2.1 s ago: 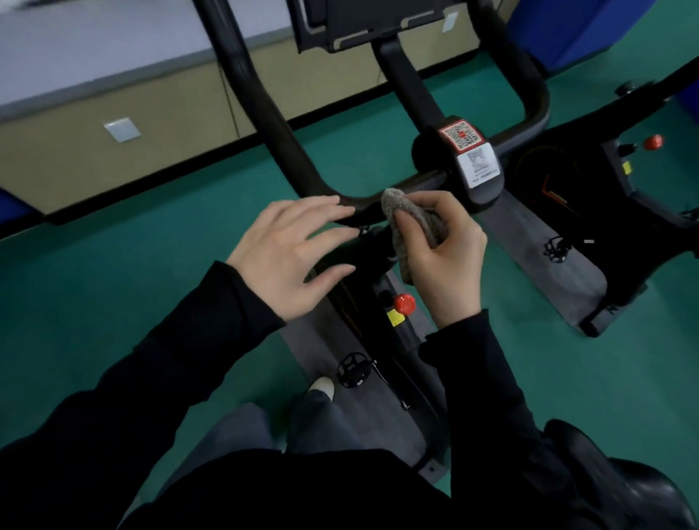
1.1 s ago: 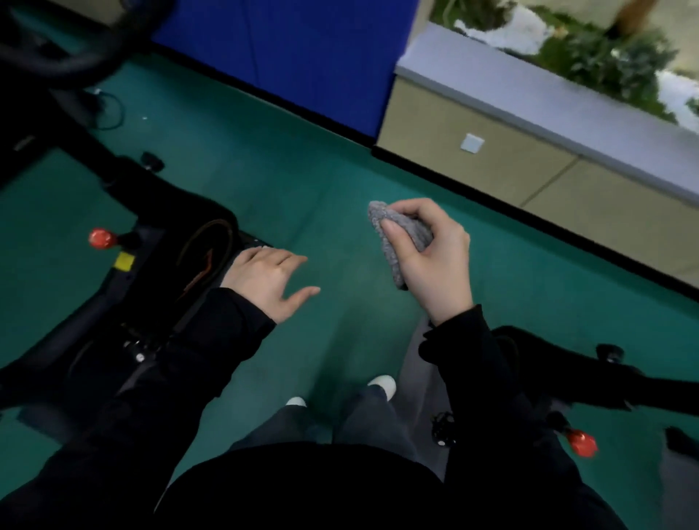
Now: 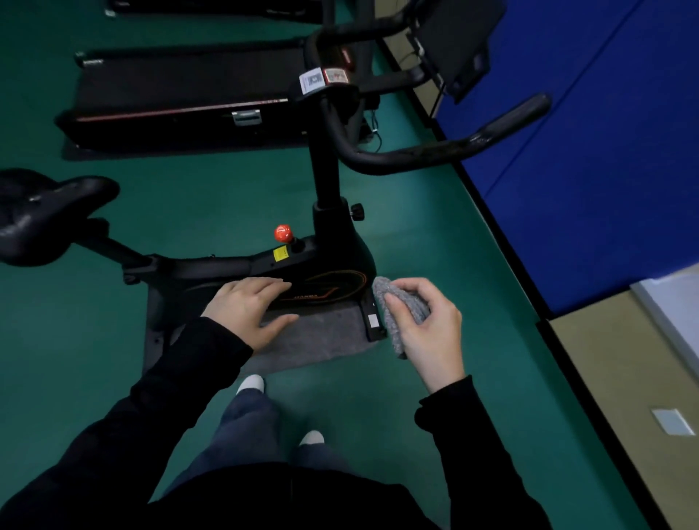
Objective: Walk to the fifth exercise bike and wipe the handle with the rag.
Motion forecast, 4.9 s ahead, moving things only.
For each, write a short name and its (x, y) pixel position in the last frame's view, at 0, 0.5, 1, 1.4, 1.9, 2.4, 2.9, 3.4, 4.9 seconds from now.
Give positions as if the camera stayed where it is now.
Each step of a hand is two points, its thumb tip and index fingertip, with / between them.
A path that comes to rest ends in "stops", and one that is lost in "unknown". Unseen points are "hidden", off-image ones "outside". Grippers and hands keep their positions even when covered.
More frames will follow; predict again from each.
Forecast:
gray rag: (399, 307) (366, 235) (274, 152) (320, 96) (334, 104) (332, 109) (342, 106) (350, 122) (307, 143)
left hand: (299, 312)/(286, 285) (294, 233)/(289, 205) (248, 142)/(257, 118) (285, 122)/(299, 87) (313, 104)/(326, 79) (315, 100)/(325, 79) (313, 98)/(326, 79) (315, 102)/(327, 81) (307, 93)/(328, 78)
right hand: (387, 296)/(390, 289) (357, 227)/(357, 219) (272, 148)/(268, 135) (318, 90)/(319, 80) (326, 111)/(327, 103) (327, 116)/(325, 108) (339, 104)/(336, 97) (346, 116)/(343, 110) (308, 125)/(324, 142)

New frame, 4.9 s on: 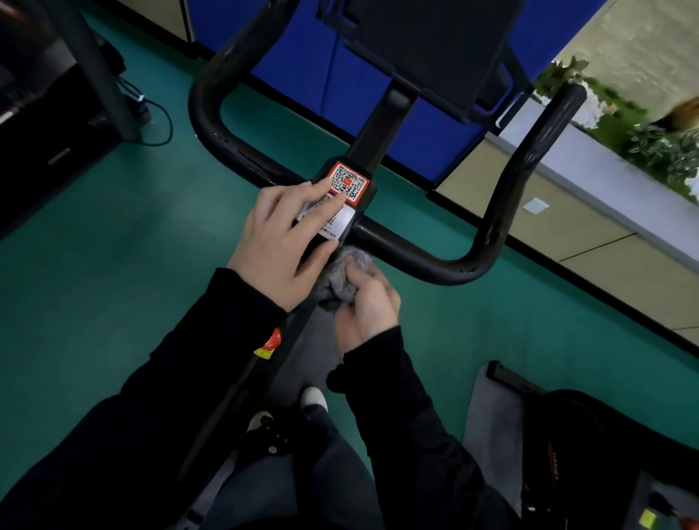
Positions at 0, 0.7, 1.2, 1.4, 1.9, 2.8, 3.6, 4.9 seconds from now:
gray rag: (341, 278) (370, 293) (383, 291) (412, 305) (446, 296) (472, 249) (457, 245) (455, 306)
left hand: (330, 234)/(336, 192) (336, 223)/(344, 199) (372, 235)/(369, 217) (368, 236)/(369, 216) (371, 234)/(370, 216) (375, 239)/(370, 217) (382, 245)/(369, 217) (437, 271)/(436, 252)
right hand: (336, 261)/(346, 255) (368, 277)/(388, 278) (387, 277)/(405, 281) (416, 287)/(434, 294) (452, 279)/(473, 278) (456, 244)/(455, 230) (439, 251)/(427, 246) (465, 301)/(489, 291)

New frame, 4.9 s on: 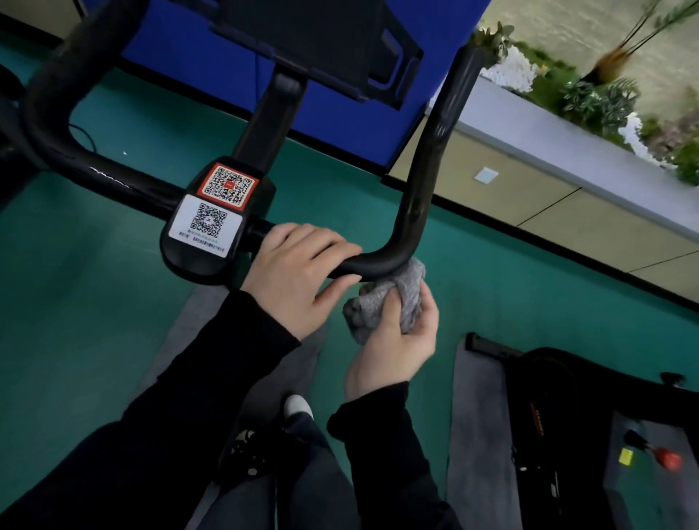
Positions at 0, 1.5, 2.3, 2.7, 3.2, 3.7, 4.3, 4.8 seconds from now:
gray rag: (384, 299) (416, 276) (443, 227) (445, 214) (425, 185) (387, 202) (387, 203) (389, 187)
left hand: (353, 267)/(352, 246) (376, 263)/(354, 248) (392, 264)/(376, 248) (394, 263)/(376, 251) (397, 265)/(380, 250) (398, 265)/(379, 251) (391, 266)/(374, 251) (400, 261)/(375, 252)
right hand: (394, 292)/(417, 278) (411, 276)/(433, 257) (428, 221)/(431, 205) (421, 212)/(433, 197) (404, 195)/(407, 184) (385, 224)/(373, 214) (381, 228)/(371, 224) (383, 206)/(376, 200)

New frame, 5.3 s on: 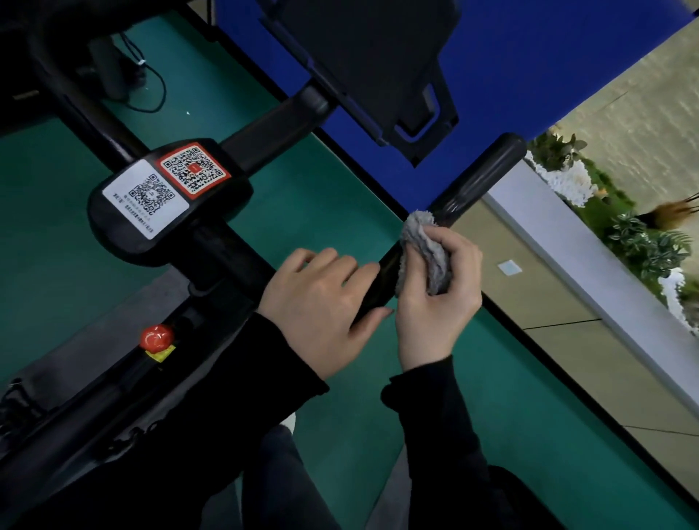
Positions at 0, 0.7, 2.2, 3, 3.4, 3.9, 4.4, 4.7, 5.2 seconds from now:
gray rag: (425, 251) (424, 287) (397, 286) (442, 262) (459, 241) (466, 219) (462, 219) (462, 210) (452, 218)
left hand: (382, 301)/(361, 275) (383, 294)/(365, 264) (383, 299)/(367, 267) (402, 280)/(386, 245) (399, 278)/(387, 245) (410, 275)/(393, 236) (410, 275)/(393, 236) (408, 275)/(390, 237) (407, 278)/(387, 244)
right hand: (418, 247)/(424, 238) (423, 279)/(440, 273) (382, 296)/(387, 258) (435, 257)/(452, 241) (445, 238)/(460, 224) (455, 216)/(467, 207) (445, 217)/(456, 207) (444, 213)/(454, 195) (437, 217)/(439, 206)

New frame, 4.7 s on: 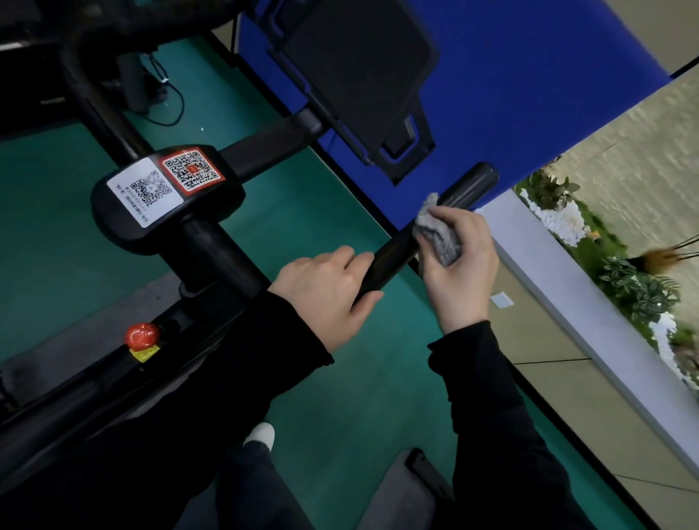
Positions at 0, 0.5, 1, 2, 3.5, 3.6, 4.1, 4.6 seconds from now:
gray rag: (437, 229) (428, 236) (425, 215) (433, 259) (435, 253) (427, 256) (451, 236) (463, 228)
left hand: (383, 285)/(370, 249) (381, 287)/(366, 255) (386, 283)/(373, 245) (381, 288)/(363, 257) (424, 258)/(407, 220) (420, 251)/(409, 218) stops
right hand: (420, 230)/(431, 215) (415, 234)/(417, 224) (410, 221)/(412, 214) (435, 250)/(450, 242) (465, 240)/(435, 218) (453, 242)/(438, 220) (456, 228)/(466, 222) (463, 220)/(471, 215)

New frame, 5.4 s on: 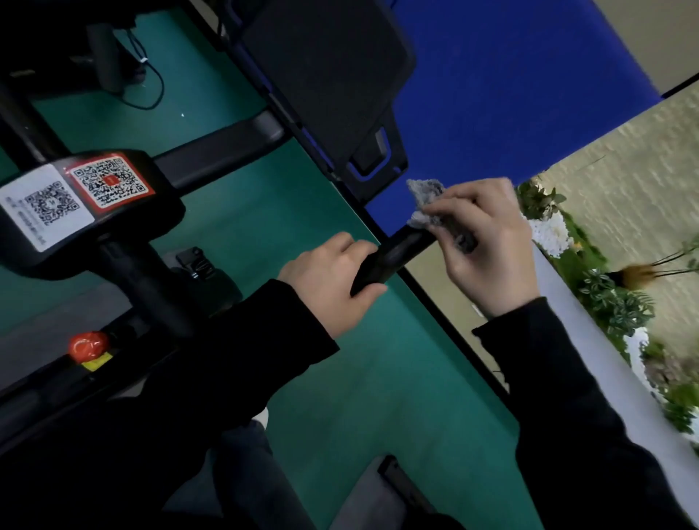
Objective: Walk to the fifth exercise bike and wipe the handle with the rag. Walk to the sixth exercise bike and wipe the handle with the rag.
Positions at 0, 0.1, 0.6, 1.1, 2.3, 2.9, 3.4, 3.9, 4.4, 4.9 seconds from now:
gray rag: (435, 207) (432, 202) (415, 207) (442, 193) (448, 238) (409, 276) (440, 322) (501, 391) outside (578, 528)
left hand: (385, 280)/(373, 244) (386, 280)/(375, 244) (387, 278)/(377, 241) (387, 279)/(377, 242) (409, 257)/(409, 212) (395, 268)/(397, 223) (396, 271)/(398, 227) (442, 348)/(447, 312) (500, 475)/(486, 432) (480, 458)/(466, 417)
right hand: (436, 215)/(434, 208) (434, 207)/(433, 200) (412, 211)/(405, 204) (434, 203)/(429, 201) (462, 216)/(458, 202) (420, 254)/(415, 240) (445, 305)/(451, 294) (506, 376)/(514, 365) (583, 519)/(597, 513) (574, 509)/(588, 504)

